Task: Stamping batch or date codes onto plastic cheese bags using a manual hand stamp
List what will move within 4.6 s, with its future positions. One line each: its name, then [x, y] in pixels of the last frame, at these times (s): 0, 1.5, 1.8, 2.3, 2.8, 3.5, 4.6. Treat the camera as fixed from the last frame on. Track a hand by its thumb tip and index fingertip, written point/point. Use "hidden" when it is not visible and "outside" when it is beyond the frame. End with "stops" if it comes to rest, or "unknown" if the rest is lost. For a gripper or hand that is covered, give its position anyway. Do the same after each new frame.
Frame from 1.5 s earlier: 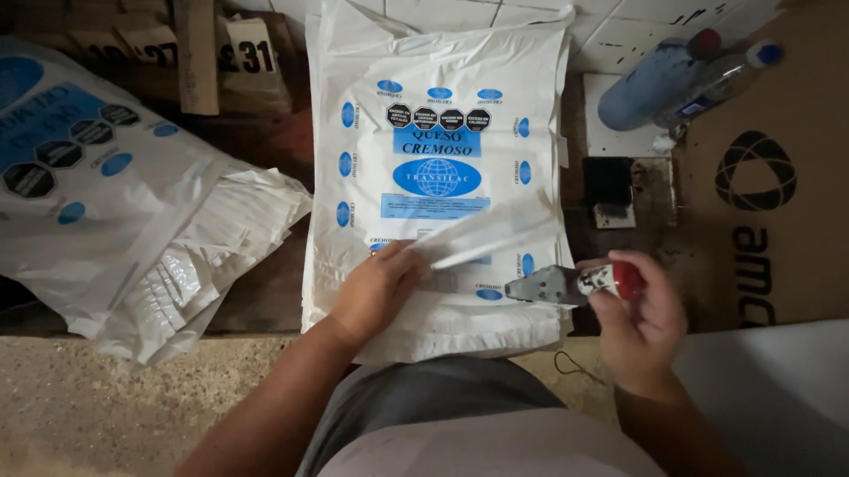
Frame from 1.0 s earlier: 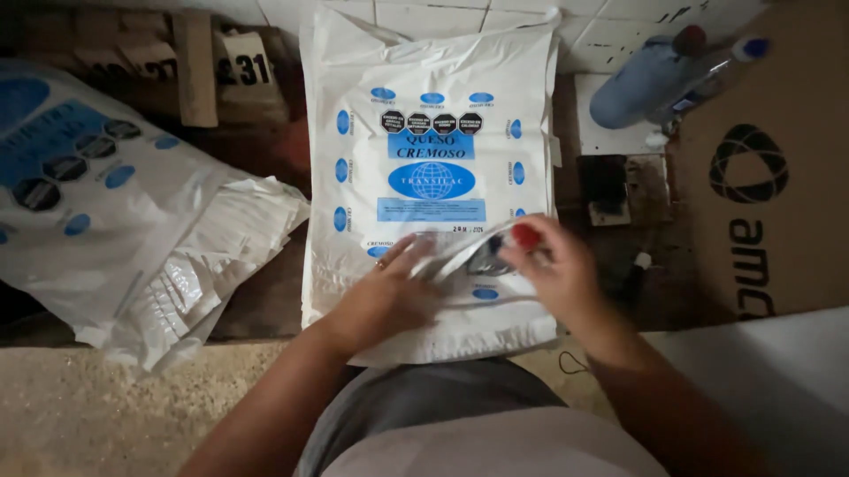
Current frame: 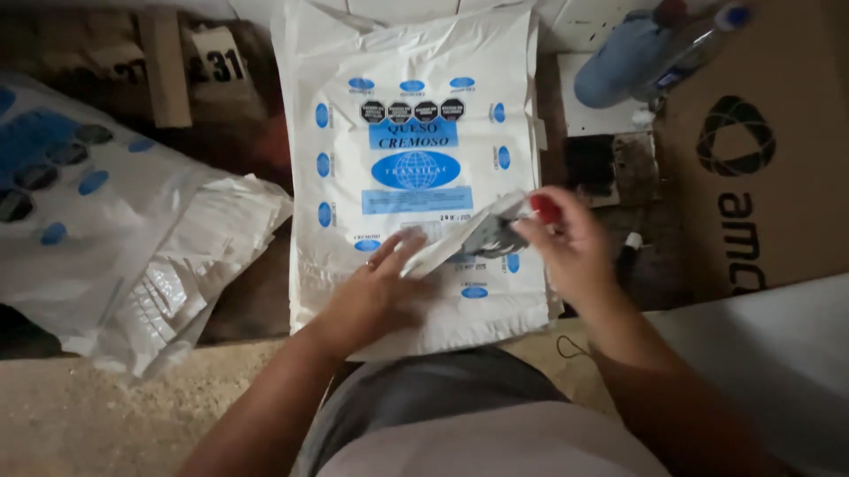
metal date stamp with red knob: [512, 228] [573, 234] [589, 253] [482, 258] [563, 234] [479, 236] [475, 243]
bunch of white printed cheese bags: [417, 180] [414, 183] [415, 183] [413, 183] [414, 185] [412, 176] [399, 78]
left hand: [423, 320]/[434, 245] [422, 312]/[425, 276] [416, 282]/[432, 269] [403, 295]/[418, 277] [412, 296]/[415, 289] [385, 229]/[393, 224] [328, 102]/[308, 73]
right hand: [519, 226]/[535, 196] [583, 237]/[605, 208] [617, 260]/[626, 227] [466, 269]/[483, 237] [574, 227]/[591, 196] [466, 249]/[485, 217] [467, 256]/[481, 225]

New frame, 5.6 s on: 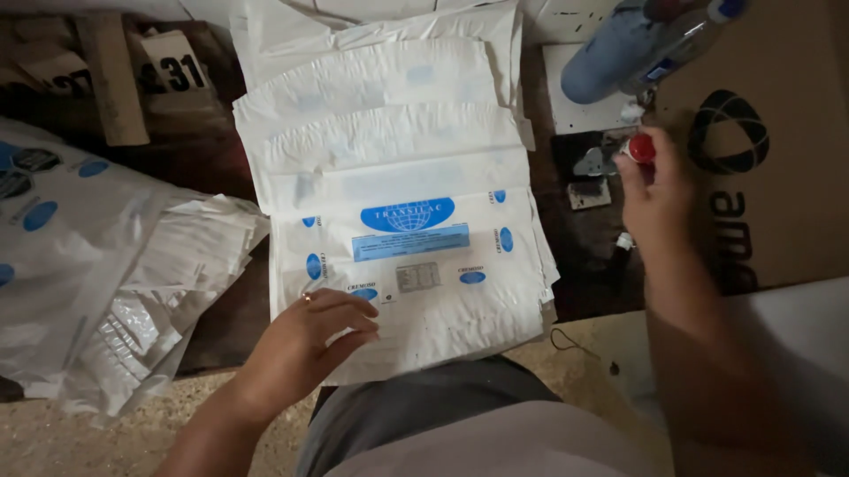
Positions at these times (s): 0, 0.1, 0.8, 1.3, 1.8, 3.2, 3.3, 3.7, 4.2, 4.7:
metal date stamp with red knob: [616, 156] [608, 158] [493, 238] [461, 251] [565, 227] [521, 291] [488, 280] [483, 233] [526, 275] [510, 225]
white printed cheese bag: [407, 219] [407, 219] [407, 219] [407, 219] [406, 220] [401, 222] [397, 170] [393, 197] hidden hidden
white printed cheese bag: hidden hidden hidden hidden hidden hidden [385, 272] [385, 272] [402, 212] [395, 186]
left hand: [371, 337]/[372, 332] [364, 332]/[369, 319] [360, 326]/[369, 307] [336, 324]/[348, 310] [346, 294]/[348, 294] [326, 241]/[333, 235] [296, 174]/[293, 170] [333, 334]/[350, 305] [319, 218]/[317, 211] [345, 327]/[351, 306]
right hand: [621, 157]/[636, 136] [612, 161]/[628, 138] [488, 249]/[508, 210] [449, 262]/[464, 228] [593, 233]/[611, 207] [524, 303]/[547, 262] [485, 293]/[504, 260] [481, 238]/[493, 207] [535, 280]/[552, 243] [520, 224]/[532, 192]

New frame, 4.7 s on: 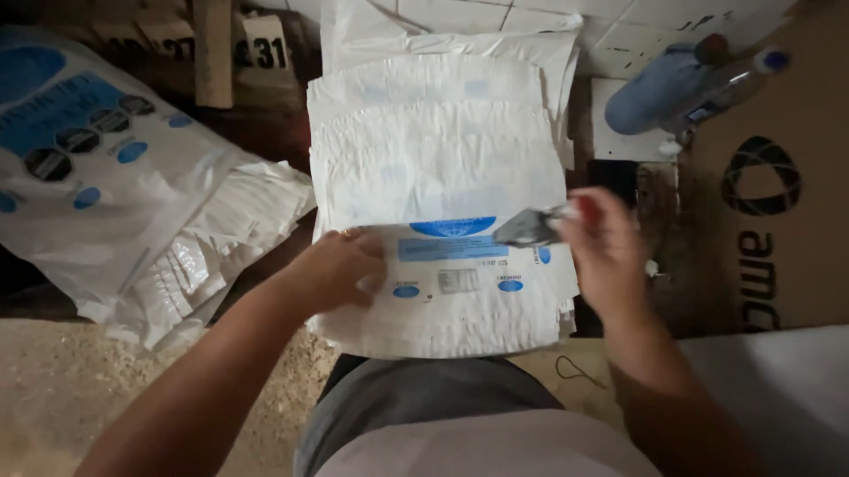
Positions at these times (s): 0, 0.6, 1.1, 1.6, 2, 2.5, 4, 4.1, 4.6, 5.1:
metal date stamp with red knob: [547, 223] [511, 270] [570, 240] [491, 284] [548, 239] [674, 174] [554, 212] [593, 220] [495, 243] [572, 274]
white printed cheese bag: [451, 232] [450, 156] [440, 175] hidden hidden hidden hidden hidden hidden hidden
white printed cheese bag: hidden [440, 222] [443, 236] [437, 157] [438, 157] hidden hidden hidden hidden hidden
white printed cheese bag: hidden hidden hidden [441, 234] [441, 234] [439, 231] [436, 162] hidden hidden hidden
white printed cheese bag: hidden hidden hidden hidden hidden hidden [441, 219] [439, 222] [437, 162] hidden
left hand: [374, 301]/[383, 281] [341, 144]/[330, 139] [369, 281]/[378, 275] [329, 139]/[315, 130] [343, 308]/[371, 282] [353, 274]/[358, 276] [357, 261]/[365, 256] [363, 246]/[366, 247] [357, 276]/[371, 244] [370, 219]/[379, 216]
right hand: [556, 222]/[571, 194] [497, 282]/[517, 253] [578, 243]/[606, 217] [486, 296]/[501, 274] [564, 237]/[573, 215] [686, 178]/[713, 157] [558, 217]/[584, 184] [620, 228]/[639, 197] [486, 251]/[501, 221] [585, 280]/[613, 244]

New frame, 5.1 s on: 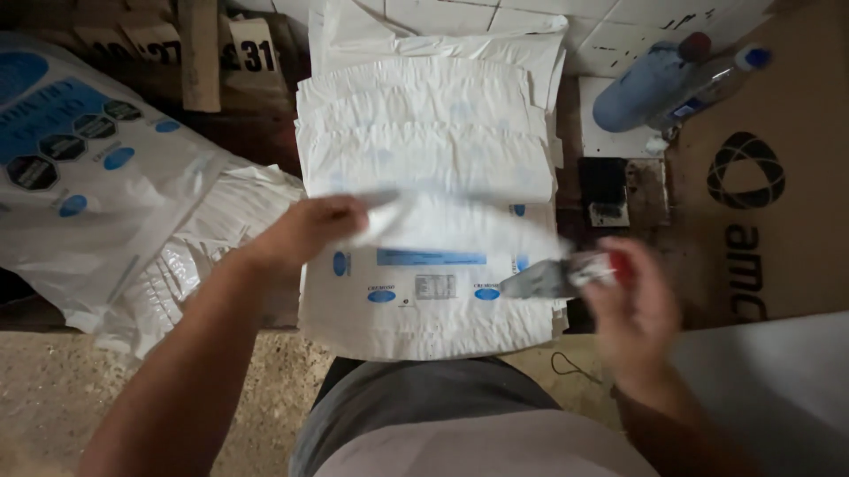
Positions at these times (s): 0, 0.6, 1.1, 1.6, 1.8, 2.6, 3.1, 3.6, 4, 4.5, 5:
metal date stamp with red knob: [566, 276] [553, 236] [492, 282] [562, 242] [592, 277] [630, 197] [640, 177] [640, 174] [500, 296] [565, 261] [648, 311]
white printed cheese bag: [435, 219] [428, 170] hidden hidden hidden hidden hidden hidden hidden hidden hidden
white printed cheese bag: [432, 272] [432, 232] [427, 166] [434, 163] hidden hidden hidden hidden hidden hidden hidden
white printed cheese bag: hidden hidden [433, 238] [432, 234] [430, 237] [429, 163] hidden hidden hidden hidden hidden
white printed cheese bag: hidden hidden hidden hidden [431, 296] [431, 296] [433, 242] [440, 202] [425, 174] hidden hidden
left hand: [366, 225]/[375, 221] [358, 291]/[368, 275] [280, 136]/[257, 131] [352, 285]/[361, 277] [359, 236]/[362, 243] [344, 352]/[373, 306] [353, 311]/[356, 312] [347, 187]/[333, 180] [344, 341]/[370, 295] [338, 345]/[362, 310] [348, 280]/[341, 275]
right hand: [579, 281]/[605, 245] [572, 236]/[588, 206] [477, 298]/[498, 265] [579, 244]/[599, 213] [609, 279]/[630, 245] [655, 197]/[682, 171] [645, 177]/[660, 154] [639, 174]/[665, 154] [492, 315]/[508, 279] [569, 271]/[599, 239] [695, 331]/[707, 297]

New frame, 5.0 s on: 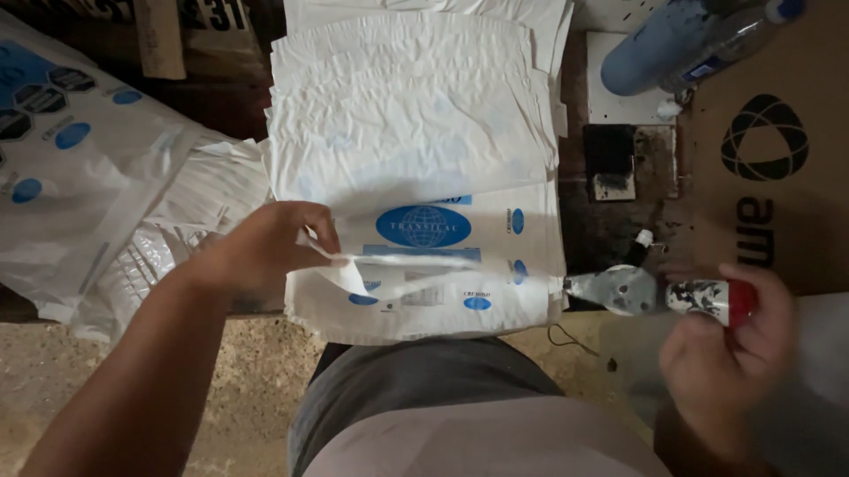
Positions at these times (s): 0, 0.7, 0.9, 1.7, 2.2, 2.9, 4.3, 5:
metal date stamp with red knob: [658, 293] [479, 285] [489, 267] [480, 279] [596, 256] [484, 258] [653, 133] [543, 226]
white printed cheese bag: [422, 236] [437, 173] [419, 174] hidden hidden hidden hidden hidden
white printed cheese bag: hidden [428, 245] [428, 245] [427, 135] [418, 141] hidden hidden hidden
white printed cheese bag: hidden hidden hidden [426, 226] [427, 227] [428, 151] hidden hidden
left hand: [337, 263]/[330, 259] [353, 238]/[346, 209] [331, 356]/[366, 302] [347, 198]/[346, 167] [365, 311]/[388, 308] [403, 283]/[417, 269] [368, 162]/[309, 90] [344, 268]/[355, 257]
right hand: [707, 314]/[723, 279] [471, 299]/[492, 275] [482, 275]/[496, 240] [470, 292]/[486, 263] [620, 264]/[643, 234] [473, 268]/[491, 244] [658, 133]/[692, 106] [548, 233]/[576, 196]

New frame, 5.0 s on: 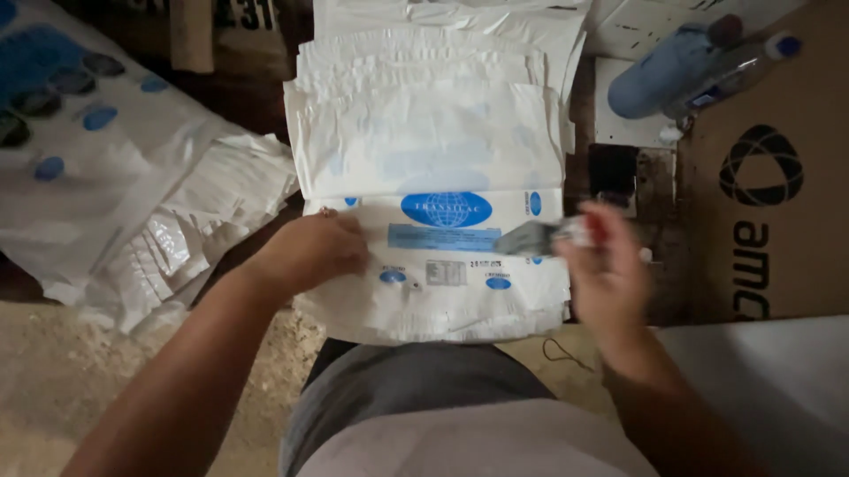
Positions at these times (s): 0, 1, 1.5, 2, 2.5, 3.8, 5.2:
metal date stamp with red knob: [552, 236] [619, 243] [630, 277] [601, 296] [512, 243] [645, 165] [503, 245]
white printed cheese bag: [444, 215] [434, 155] [434, 155] [434, 155] hidden hidden hidden
white printed cheese bag: hidden [446, 221] [447, 221] [448, 232] [448, 167] hidden hidden
white printed cheese bag: hidden hidden hidden hidden hidden [456, 229] [457, 150]
left hand: [352, 267]/[364, 258] [361, 268]/[359, 270] [371, 306]/[398, 275] [415, 241]/[416, 249] [402, 339]/[430, 294] [397, 266]/[409, 234] [369, 224]/[487, 220]
right hand: [556, 243]/[585, 208] [645, 251]/[676, 222] [652, 287]/[696, 256] [618, 308]/[651, 274] [501, 254]/[519, 218] [645, 166]/[678, 142] [500, 257]/[512, 232]

